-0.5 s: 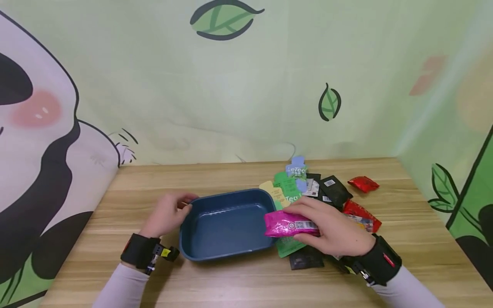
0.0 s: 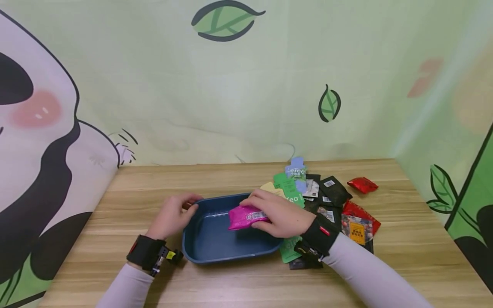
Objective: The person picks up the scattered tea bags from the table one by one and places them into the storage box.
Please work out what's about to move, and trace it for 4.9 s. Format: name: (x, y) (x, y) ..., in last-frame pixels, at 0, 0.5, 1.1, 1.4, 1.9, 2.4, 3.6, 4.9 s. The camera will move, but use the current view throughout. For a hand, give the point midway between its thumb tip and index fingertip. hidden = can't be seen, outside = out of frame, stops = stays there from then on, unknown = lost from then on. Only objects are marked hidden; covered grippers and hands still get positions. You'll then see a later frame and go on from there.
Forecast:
small puffy red tea packet: (362, 185) (362, 185) (362, 185) (362, 185) (362, 185) (362, 185) (355, 182) (245, 239)
right hand: (243, 211) (235, 212) (236, 214) (242, 213) (274, 199) (316, 185) (340, 181) (241, 231)

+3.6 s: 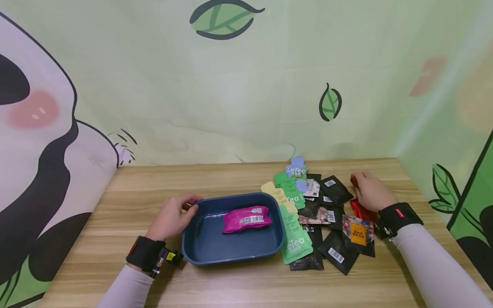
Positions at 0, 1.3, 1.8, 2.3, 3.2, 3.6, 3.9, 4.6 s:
small puffy red tea packet: (356, 182) (243, 240) (262, 225) (254, 235) stops
light blue LeTea pouch: (297, 171) (297, 171) (297, 171) (297, 171) (297, 171) (301, 170) (306, 177) (305, 177)
right hand: (341, 180) (241, 232) (230, 238) (249, 199) (276, 173) (289, 173) (300, 175) (293, 175)

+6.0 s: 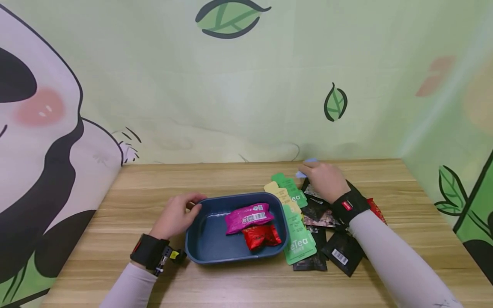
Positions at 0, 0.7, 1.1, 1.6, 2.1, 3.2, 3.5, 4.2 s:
dark blue storage box: (236, 231) (226, 234) (234, 225) (237, 220) (233, 225) (237, 230) stops
light blue LeTea pouch: (307, 169) (233, 211) (214, 228) (206, 238) (214, 238) stops
light green LeTea pouch: (299, 238) (299, 238) (299, 238) (299, 238) (299, 238) (299, 238) (296, 235) (303, 228)
right hand: (296, 169) (230, 211) (210, 228) (199, 231) (218, 222) (286, 221) (286, 221) (296, 209)

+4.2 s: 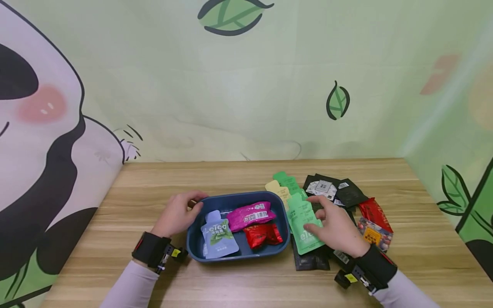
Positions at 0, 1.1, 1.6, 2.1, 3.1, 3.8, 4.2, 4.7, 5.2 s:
light green LeTea pouch: (305, 227) (221, 227) (213, 231) (214, 235) stops
pale yellow LeTea pouch: (281, 194) (281, 194) (281, 194) (281, 194) (281, 194) (281, 194) (284, 197) (300, 203) (293, 202)
right hand: (298, 208) (227, 208) (221, 214) (225, 209) (284, 177) (282, 191) (277, 200) (293, 197) (288, 201)

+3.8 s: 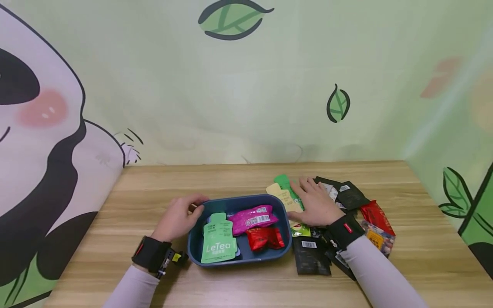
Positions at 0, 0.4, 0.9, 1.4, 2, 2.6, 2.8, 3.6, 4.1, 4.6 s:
pale yellow LeTea pouch: (287, 202) (284, 201) (301, 207) (293, 205) (297, 193) (237, 222) (224, 227) (212, 228) (216, 241) (216, 241)
right hand: (282, 194) (277, 202) (294, 200) (289, 204) (293, 191) (239, 215) (228, 221) (213, 223) (221, 210) (274, 186)

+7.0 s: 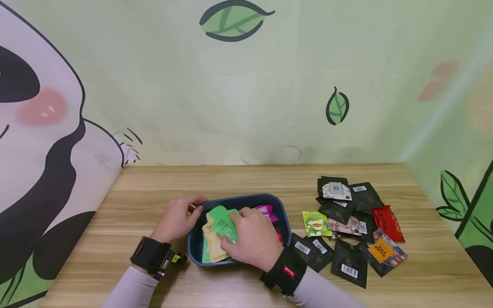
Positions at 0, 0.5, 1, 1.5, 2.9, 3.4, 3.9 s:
darker green LeTea pouch: (224, 223) (219, 226) (225, 235) stops
black tea sachet with white label: (336, 191) (336, 191) (336, 191) (336, 191) (336, 191) (328, 191) (326, 194)
right hand: (226, 222) (220, 225) (211, 215) (240, 210) (317, 186) (316, 189) (314, 193)

